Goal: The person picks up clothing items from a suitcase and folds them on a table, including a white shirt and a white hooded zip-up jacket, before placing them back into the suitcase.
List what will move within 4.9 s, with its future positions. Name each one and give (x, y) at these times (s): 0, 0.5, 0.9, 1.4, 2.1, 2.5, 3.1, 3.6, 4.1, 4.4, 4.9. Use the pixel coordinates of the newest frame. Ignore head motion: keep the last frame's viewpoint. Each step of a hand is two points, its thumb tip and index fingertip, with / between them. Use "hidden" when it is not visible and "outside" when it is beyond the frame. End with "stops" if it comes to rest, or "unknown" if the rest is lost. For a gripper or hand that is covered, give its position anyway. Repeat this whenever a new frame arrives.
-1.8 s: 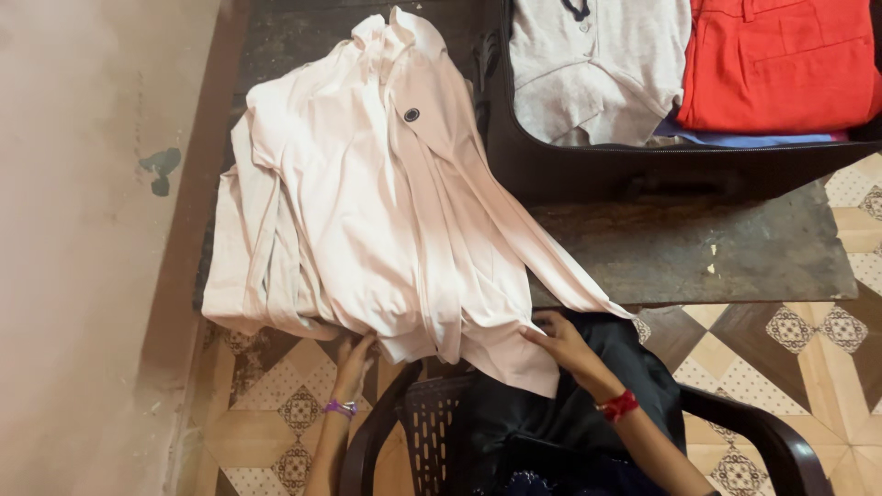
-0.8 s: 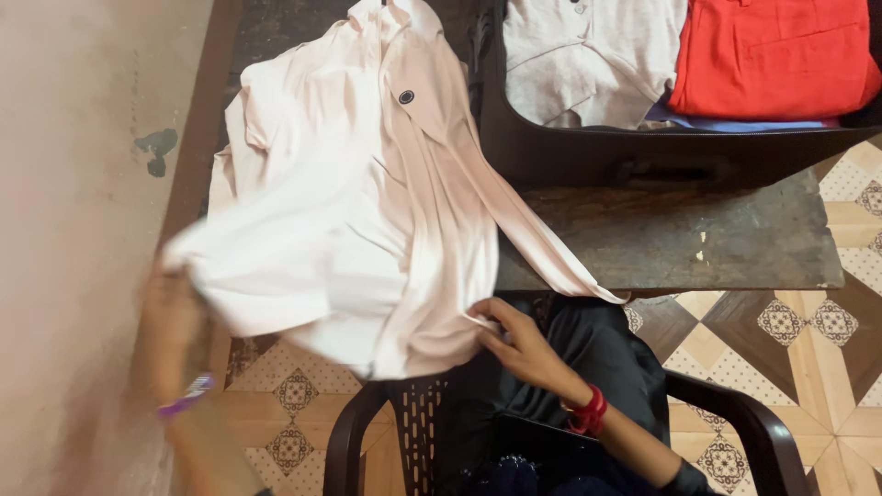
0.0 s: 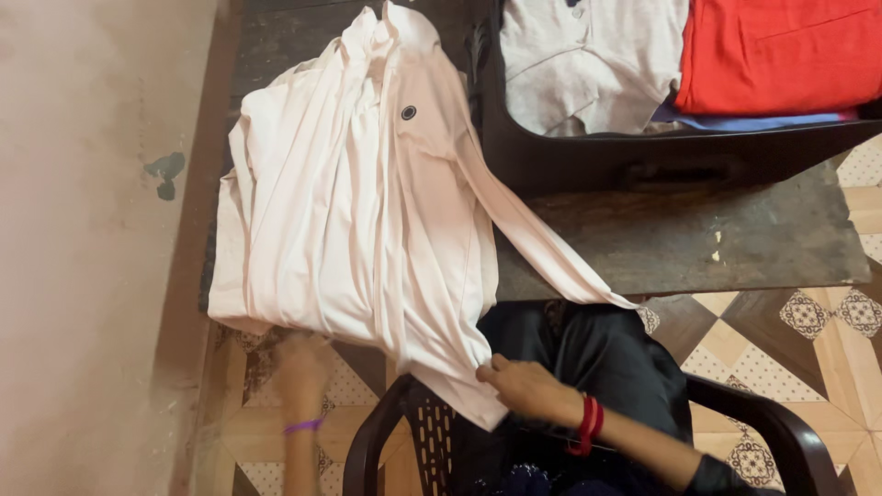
white hooded zip-up jacket: (375, 207) (367, 206) (363, 197) (361, 199) (357, 175) (358, 172) (361, 174) (361, 187) (362, 192) (348, 202) (342, 189)
left hand: (322, 340)/(303, 338) (398, 327)/(389, 327) (394, 335)/(389, 336) (305, 340)/(292, 328) (387, 77)/(373, 64) (381, 77)/(368, 55) (486, 282)/(457, 238) (319, 264)/(315, 249) (285, 324)/(279, 313) (222, 342)/(211, 344) (301, 321)/(289, 322)
right hand: (499, 396)/(481, 375) (451, 193)/(438, 167) (435, 172)/(426, 158) (423, 180)/(404, 154) (478, 203)/(466, 177) (466, 197)/(467, 175) (471, 201)/(472, 170) (467, 210)/(466, 190) (397, 323)/(375, 303) (413, 313)/(384, 300) (384, 304)/(371, 297)

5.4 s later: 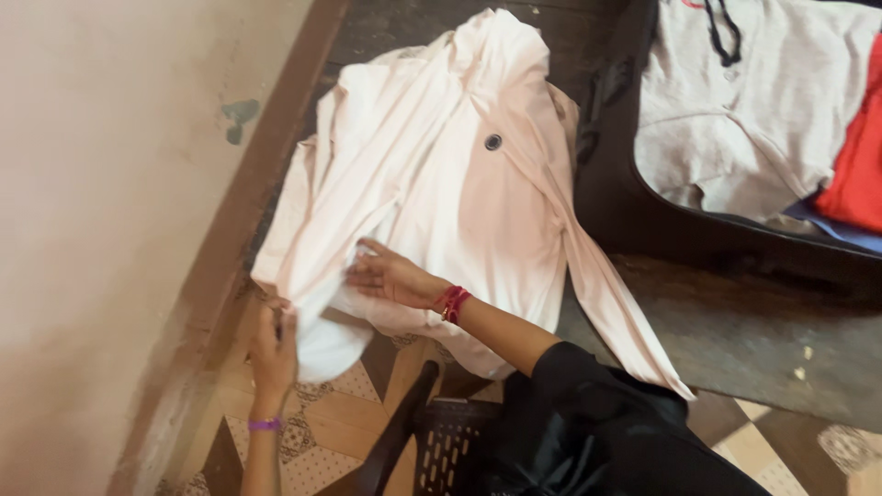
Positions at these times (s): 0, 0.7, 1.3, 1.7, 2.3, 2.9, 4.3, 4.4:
white hooded zip-up jacket: (427, 200) (424, 204) (442, 193) (441, 203) (436, 194) (436, 185) (427, 215) (433, 217)
left hand: (292, 315)/(288, 309) (374, 361)/(361, 332) (321, 177)/(317, 174) (271, 159)/(271, 159) (338, 138)/(326, 140) (486, 293)/(469, 257) (472, 398)/(477, 387) (476, 421)/(481, 413)
right hand: (364, 260)/(356, 249) (440, 135)/(444, 104) (414, 244)/(417, 213) (414, 246)/(418, 218) (418, 244)/(421, 213) (541, 301)/(551, 268) (550, 397)/(567, 366) (542, 409)/(560, 373)

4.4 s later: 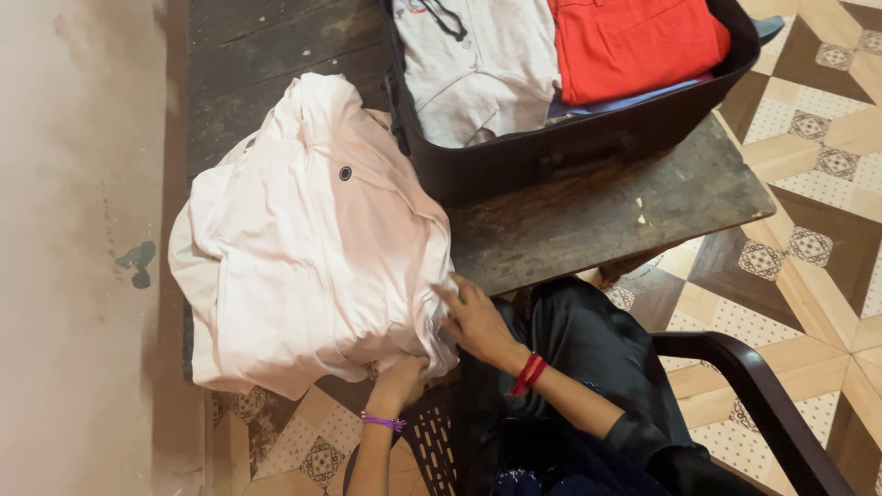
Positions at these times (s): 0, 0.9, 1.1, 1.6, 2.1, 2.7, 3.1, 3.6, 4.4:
white hooded zip-up jacket: (314, 241) (297, 237) (282, 244) stops
light grey buttoned polo shirt: (480, 66) (480, 66) (480, 66) (442, 45) (456, 65) stops
left hand: (423, 375)/(426, 369) (433, 324)/(430, 300) (440, 232)/(435, 212) (437, 96)/(413, 85) (439, 87)/(415, 85) (446, 94)/(399, 73) (446, 102)/(397, 77) (433, 84)/(408, 63) (428, 79)/(414, 63)
right hand: (443, 319)/(436, 283) (481, 296)/(484, 281) (500, 214)/(502, 198) (501, 59)/(505, 35) (504, 18)/(528, 2) (490, 8)/(525, 9) (486, 20)/outside (502, 24)/(516, 16) (492, 3)/outside

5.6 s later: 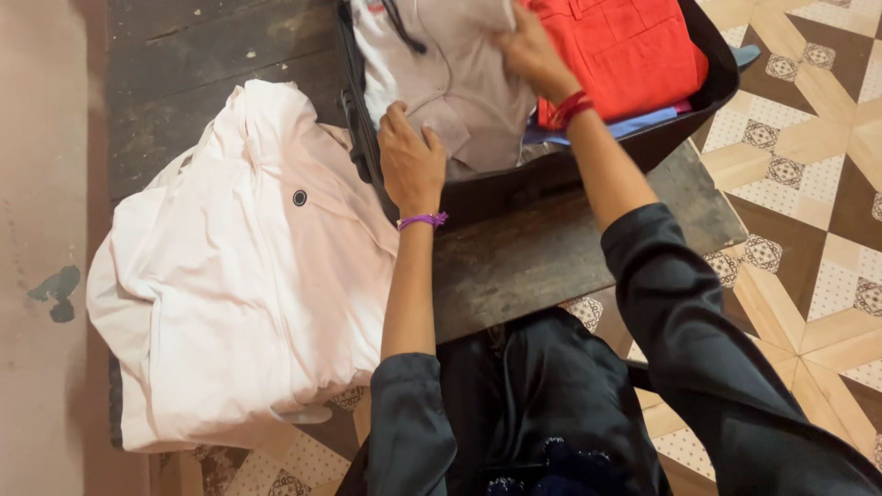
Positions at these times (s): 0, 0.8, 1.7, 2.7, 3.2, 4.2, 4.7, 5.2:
light grey buttoned polo shirt: (448, 76) (500, 103) (478, 239) (488, 222) (497, 185) (492, 182) stops
left hand: (426, 126)/(403, 106) (475, 228)/(501, 193) (452, 298)/(439, 274) (398, 231)/(395, 88) (446, 178)/(436, 176) (427, 177)/(425, 175) stops
right hand: (487, 36)/(488, 22) (570, 69)/(580, 18) (545, 252)/(541, 226) (570, 206)/(582, 158) (550, 162)/(567, 147) (543, 159)/(560, 138) (540, 162)/(562, 135) (537, 164)/(579, 125)

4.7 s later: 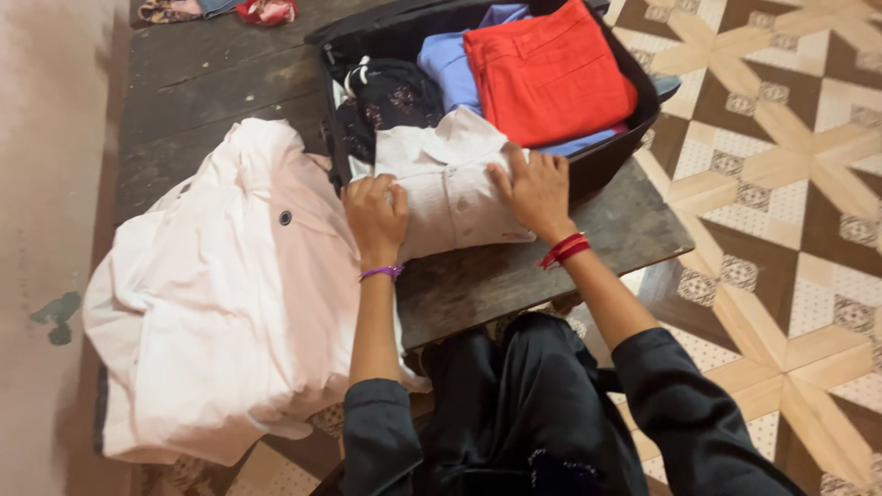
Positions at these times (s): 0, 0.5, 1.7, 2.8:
light grey buttoned polo shirt: (445, 189) (445, 190) (448, 192) (468, 205)
left hand: (396, 183)/(396, 185) (395, 187)/(394, 186) (369, 192)/(350, 190) (374, 231)/(370, 195)
right hand: (491, 169)/(508, 146) (489, 172)/(522, 138) (514, 146)/(536, 117) (574, 148)/(583, 138)

